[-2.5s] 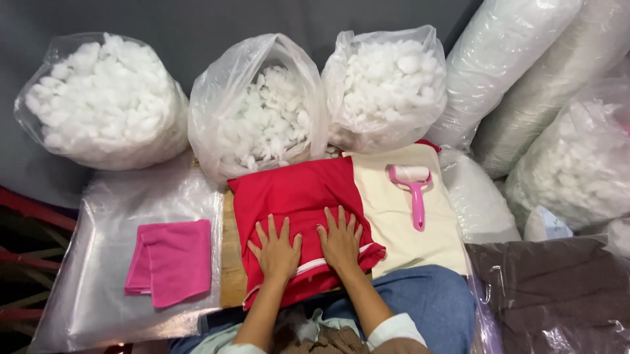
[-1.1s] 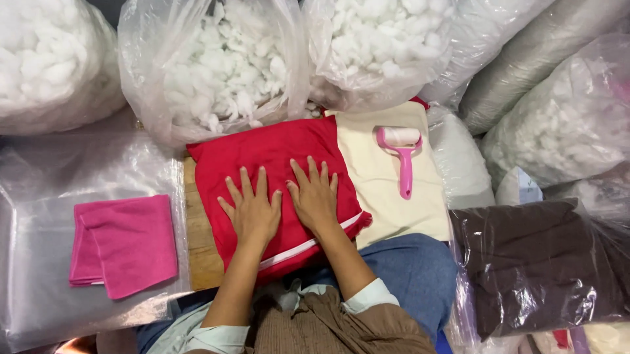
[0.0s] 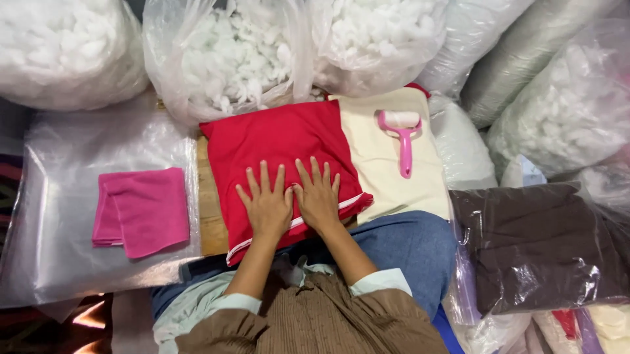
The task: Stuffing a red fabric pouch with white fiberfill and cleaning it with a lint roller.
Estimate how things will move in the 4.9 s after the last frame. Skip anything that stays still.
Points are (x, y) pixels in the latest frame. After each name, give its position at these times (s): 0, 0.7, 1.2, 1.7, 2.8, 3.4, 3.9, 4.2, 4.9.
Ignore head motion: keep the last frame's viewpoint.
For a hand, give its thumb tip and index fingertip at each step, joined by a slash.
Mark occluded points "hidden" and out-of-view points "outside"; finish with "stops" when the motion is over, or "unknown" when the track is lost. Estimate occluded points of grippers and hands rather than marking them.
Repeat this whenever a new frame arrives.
red fabric zipper pouch: (282, 172) (282, 172) (282, 171) (293, 168) (282, 174) (279, 173) (286, 161) (281, 161) (279, 157)
left hand: (291, 190)/(282, 167) (283, 162)/(268, 141) (264, 212)/(252, 200) (209, 197)/(205, 199) (237, 223)/(242, 222) (246, 190)/(248, 190) (252, 157)/(254, 151) (243, 139)/(247, 145) (241, 169)/(249, 149)
right hand: (294, 186)/(298, 161) (295, 150)/(302, 128) (350, 191)/(341, 168) (391, 140)/(385, 132) (355, 174)/(350, 174) (341, 194)/(328, 174) (334, 157)/(323, 143) (326, 150)/(318, 149) (319, 147)/(315, 131)

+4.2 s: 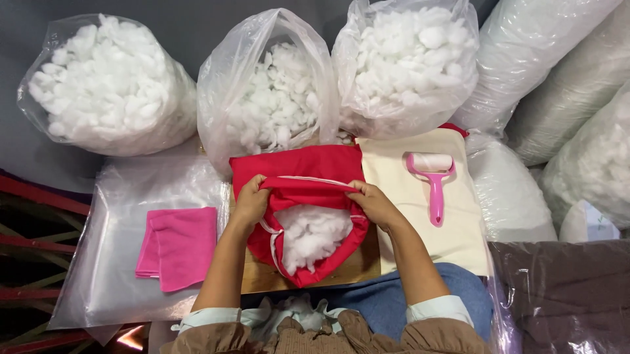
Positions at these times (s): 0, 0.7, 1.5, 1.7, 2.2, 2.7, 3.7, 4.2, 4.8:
handful of white fiberfill: hidden hidden hidden hidden hidden (279, 132) (284, 114) (309, 218) (298, 222)
left hand: (269, 183)/(273, 187) (265, 211)/(274, 193) (304, 231)/(292, 205) (295, 217)/(281, 199) (301, 228)/(290, 203) (275, 155)/(267, 134) (271, 124)/(276, 103) (287, 226)/(289, 218) (299, 252)/(300, 225)
right hand: (348, 196)/(340, 194) (340, 193)/(337, 176) (305, 220)/(302, 197) (304, 218)/(308, 191) (311, 217)/(311, 189) (293, 157)/(289, 137) (288, 124)/(279, 88) (319, 227)/(317, 220) (307, 245)/(304, 229)

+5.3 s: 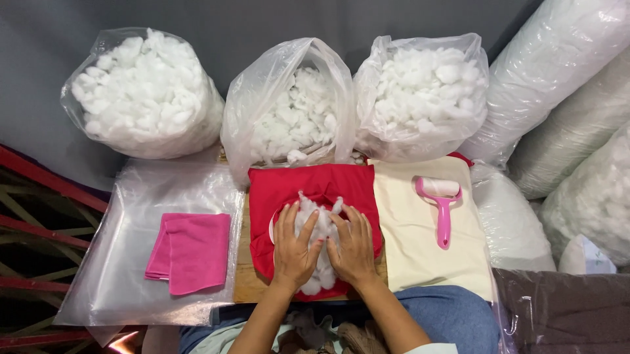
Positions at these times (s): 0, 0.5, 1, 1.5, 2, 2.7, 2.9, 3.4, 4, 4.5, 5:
red fabric zipper pouch: (314, 221) (314, 221) (314, 221) (314, 221) (314, 221) (314, 221) (314, 221) (316, 220) (321, 214) (337, 230) (344, 239)
handful of white fiberfill: (321, 228) (322, 246) (316, 241) (325, 239) (318, 238) (319, 243) (319, 240) hidden hidden hidden hidden
left hand: (321, 238)/(316, 211) (309, 245)/(310, 231) (311, 253)/(314, 223) (300, 243)/(312, 221) (308, 249)/(310, 233) (313, 244)/(310, 221) (314, 242)/(308, 221) (267, 244)/(269, 244) (221, 208)/(219, 199) (273, 219)/(272, 201) (267, 229)/(269, 195)
right hand: (329, 238)/(331, 214) (336, 235)/(335, 215) (318, 245)/(319, 218) (310, 291)/(294, 257) (321, 263)/(306, 231) (320, 241)/(325, 216) (329, 228)/(332, 210) (372, 231)/(374, 227) (427, 183)/(428, 178) (407, 203)/(408, 199) (419, 198)/(417, 180)

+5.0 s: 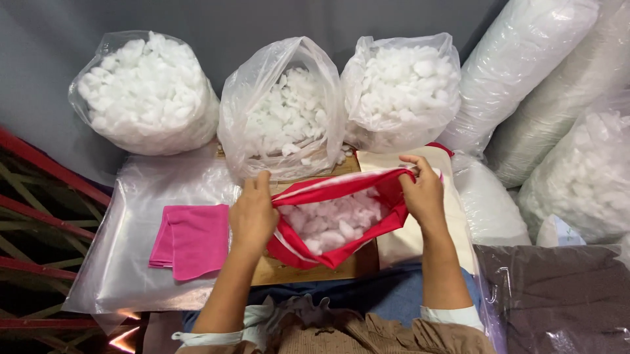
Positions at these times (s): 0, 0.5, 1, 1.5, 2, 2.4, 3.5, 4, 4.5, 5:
red fabric zipper pouch: (337, 216) (320, 163) (323, 137) (312, 214) (312, 212) (312, 212) (312, 212) (317, 202) (322, 202) (313, 208)
left hand: (267, 209)/(268, 178) (227, 146)/(227, 135) (218, 128)/(220, 108) (264, 284)/(267, 277) (306, 237)/(299, 218) (304, 216)/(297, 201) (316, 234)/(308, 221) (232, 236)/(243, 213) (243, 154)/(244, 148) (251, 273)/(250, 266)
right hand: (403, 177)/(401, 161) (404, 141)/(391, 118) (439, 128)/(420, 94) (392, 240)/(377, 233) (326, 230)/(329, 210) (324, 214)/(331, 195) (344, 254)/(347, 220) (411, 202)/(400, 191) (418, 162)/(400, 145) (395, 242)/(377, 234)

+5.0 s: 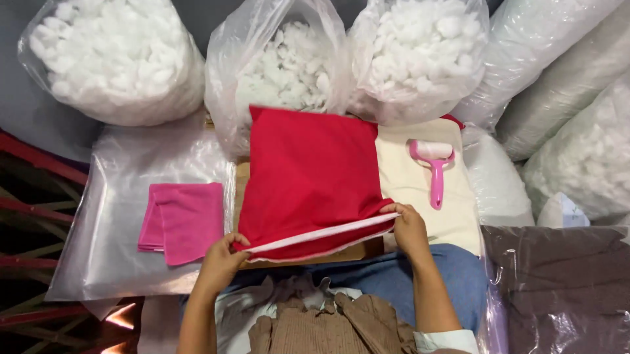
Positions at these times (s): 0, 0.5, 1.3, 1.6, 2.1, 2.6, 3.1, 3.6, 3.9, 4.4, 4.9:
left hand: (249, 254)/(247, 247) (307, 210)/(303, 203) (304, 196)/(298, 179) (308, 174)/(300, 151) (295, 166)/(279, 148) (299, 193)/(289, 177) (307, 212)/(302, 201) (303, 215)/(299, 188) (313, 189)/(310, 185) (312, 187)/(307, 168) (292, 181)/(286, 163)
right hand: (401, 221)/(381, 212) (328, 218)/(330, 208) (321, 189)/(322, 173) (324, 168)/(329, 147) (320, 157)/(327, 138) (337, 191)/(341, 171) (347, 203)/(350, 188) (338, 205)/(341, 193) (333, 191)/(325, 183) (321, 183)/(321, 164) (329, 178)/(330, 158)

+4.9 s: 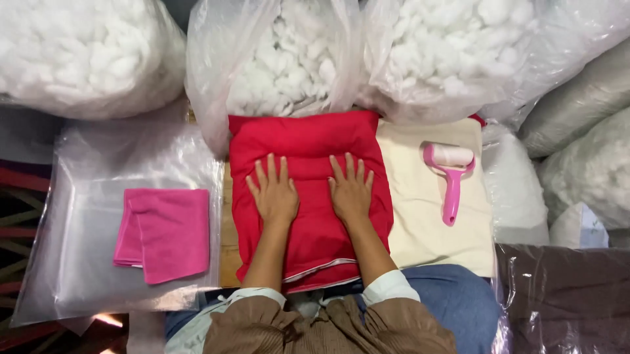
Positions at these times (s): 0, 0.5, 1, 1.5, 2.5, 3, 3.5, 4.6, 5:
red fabric zipper pouch: (311, 197) (311, 197) (311, 197) (311, 197) (311, 197) (311, 197) (311, 197) (312, 209) (333, 188)
left hand: (289, 182)/(282, 161) (281, 186)/(274, 155) (265, 211)/(241, 177) (302, 208)/(289, 175) (290, 185)/(281, 164) (286, 191)/(272, 167) (290, 245)/(275, 220) (173, 190)/(156, 161) (158, 184)/(136, 157)
right hand: (331, 180)/(333, 157) (355, 168)/(355, 146) (373, 205)/(374, 174) (337, 215)/(336, 180) (324, 176)/(332, 151) (325, 190)/(338, 167) (367, 235)/(384, 209) (475, 168)/(478, 143) (525, 157)/(542, 127)

